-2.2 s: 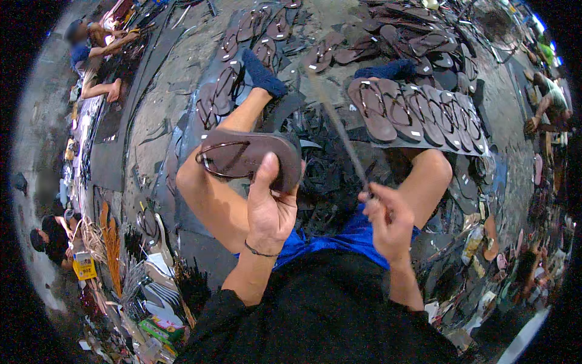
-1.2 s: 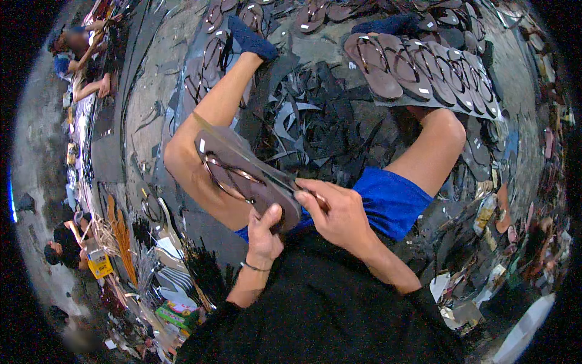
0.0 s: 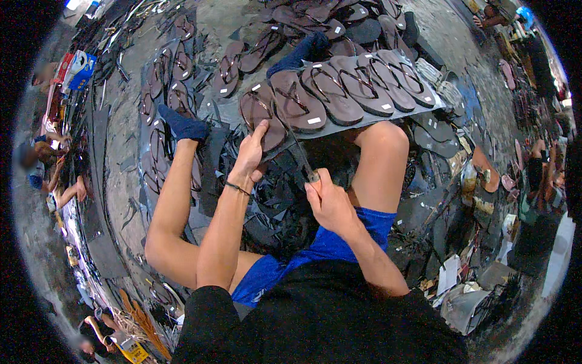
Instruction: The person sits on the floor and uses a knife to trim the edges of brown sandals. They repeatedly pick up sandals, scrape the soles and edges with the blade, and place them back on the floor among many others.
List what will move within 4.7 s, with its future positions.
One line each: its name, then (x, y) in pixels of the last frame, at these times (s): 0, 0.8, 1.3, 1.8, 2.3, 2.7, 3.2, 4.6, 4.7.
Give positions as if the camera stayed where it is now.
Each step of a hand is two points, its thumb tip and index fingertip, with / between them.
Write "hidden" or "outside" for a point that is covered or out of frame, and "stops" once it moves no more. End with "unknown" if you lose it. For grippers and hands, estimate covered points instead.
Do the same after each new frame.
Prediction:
long knife with orange handle: (301, 155) (294, 110) (261, 72) (215, 163) (254, 270) (214, 249) (191, 207) (244, 133) (284, 124)
brown flip-flop sandal: (262, 117) (271, 134) (226, 201) (208, 219) (194, 263) (193, 267) (231, 286) (164, 259) (146, 196)
left hand: (265, 122)/(279, 126) (278, 135)/(290, 138) (253, 219)/(255, 207) (224, 218)/(237, 214) (203, 267)/(223, 261) (206, 267)/(224, 262) (211, 263)/(218, 247) (141, 254)/(147, 236) (147, 250)/(147, 231)
right hand: (311, 187)/(318, 179) (304, 139)/(308, 134) (261, 101)/(251, 110) (234, 214)/(225, 205) (301, 283)/(288, 269) (255, 258)/(243, 241) (227, 244)/(230, 228) (272, 172)/(267, 170) (311, 174)/(299, 168)

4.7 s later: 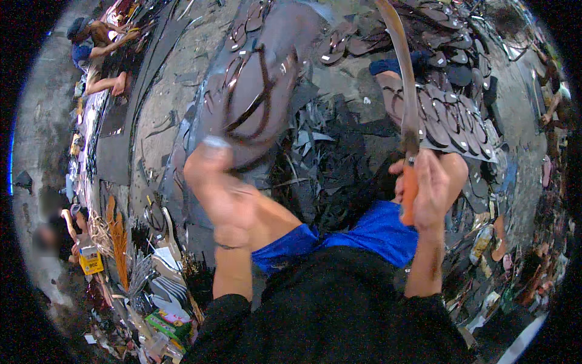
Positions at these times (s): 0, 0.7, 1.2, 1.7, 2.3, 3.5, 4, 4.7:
long knife with orange handle: (409, 107) (352, 208) (308, 198) (380, 142) (308, 226) (320, 163) (298, 221) (262, 193)
brown flip-flop sandal: (255, 96) (282, 164) (275, 201) (260, 206) (269, 252) (261, 227) (264, 245) (283, 242)
left hand: (204, 156)/(211, 138) (302, 174)/(308, 169) (299, 230)/(297, 210) (221, 229)/(205, 208) (260, 230)/(265, 214) (237, 174)/(246, 166) (249, 203)/(256, 190) (300, 216)/(298, 197)
right hand: (415, 156)/(401, 149) (374, 248)/(379, 233) (339, 231)/(344, 219) (384, 188)/(379, 177) (356, 242)/(355, 224) (341, 223)/(343, 203) (342, 244)/(347, 224) (309, 190)/(301, 184)

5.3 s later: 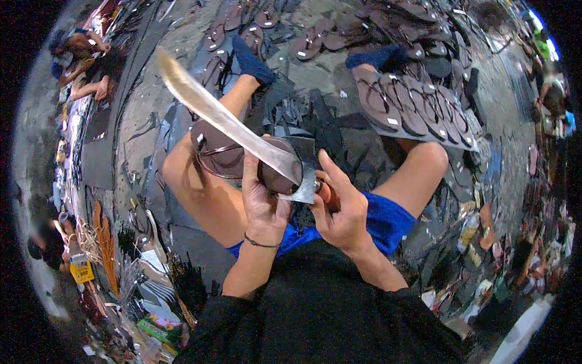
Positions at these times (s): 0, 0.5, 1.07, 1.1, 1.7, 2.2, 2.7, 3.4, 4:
long knife with orange handle: (264, 150) (290, 211) (334, 128) (359, 104) (376, 159) (370, 155) (359, 120) (326, 87) (304, 159)
brown flip-flop sandal: (244, 157) (244, 188) (288, 142) (307, 113) hidden hidden hidden hidden hidden
brown flip-flop sandal: (377, 105) (377, 105) (377, 105) (377, 105) (348, 89) (345, 96) (343, 106) (234, 190) (219, 223)
left hand: (240, 156)/(258, 141) (253, 200)/(263, 190) (266, 167)/(281, 161) (272, 149)/(290, 145) (344, 95)/(349, 101) (342, 108)/(346, 112) (339, 120)/(343, 122) (223, 226)/(189, 181) (186, 179)/(185, 164)
right hand: (310, 197)/(321, 165) (323, 242)/(326, 227) (327, 171)/(323, 171) (345, 152)/(338, 150) (369, 197)/(375, 184) (362, 180)/(372, 178) (359, 150)/(364, 153) (330, 112)/(327, 108) (329, 203)/(331, 185)

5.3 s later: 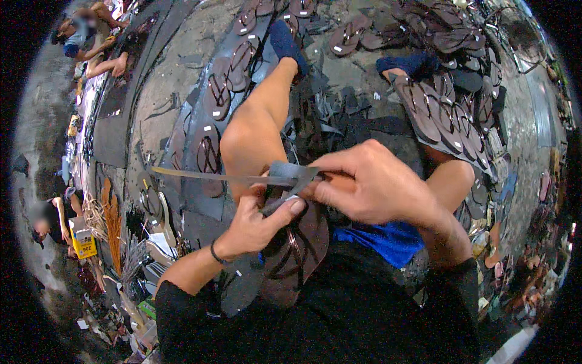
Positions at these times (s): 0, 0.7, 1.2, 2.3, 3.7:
long knife with orange handle: (268, 180) (316, 140) (349, 206) (279, 195) (302, 198)
brown flip-flop sandal: (293, 244) (279, 153) (280, 179) (262, 207) (282, 239)
left hand: (294, 201)/(292, 181) (263, 151)/(277, 134) (276, 183)/(287, 172) (254, 218)/(273, 214) (291, 211)/(290, 198)
right hand: (320, 183)/(315, 171) (349, 198)/(371, 171) (373, 247)/(377, 231) (308, 218)/(306, 199) (356, 218)/(355, 202)

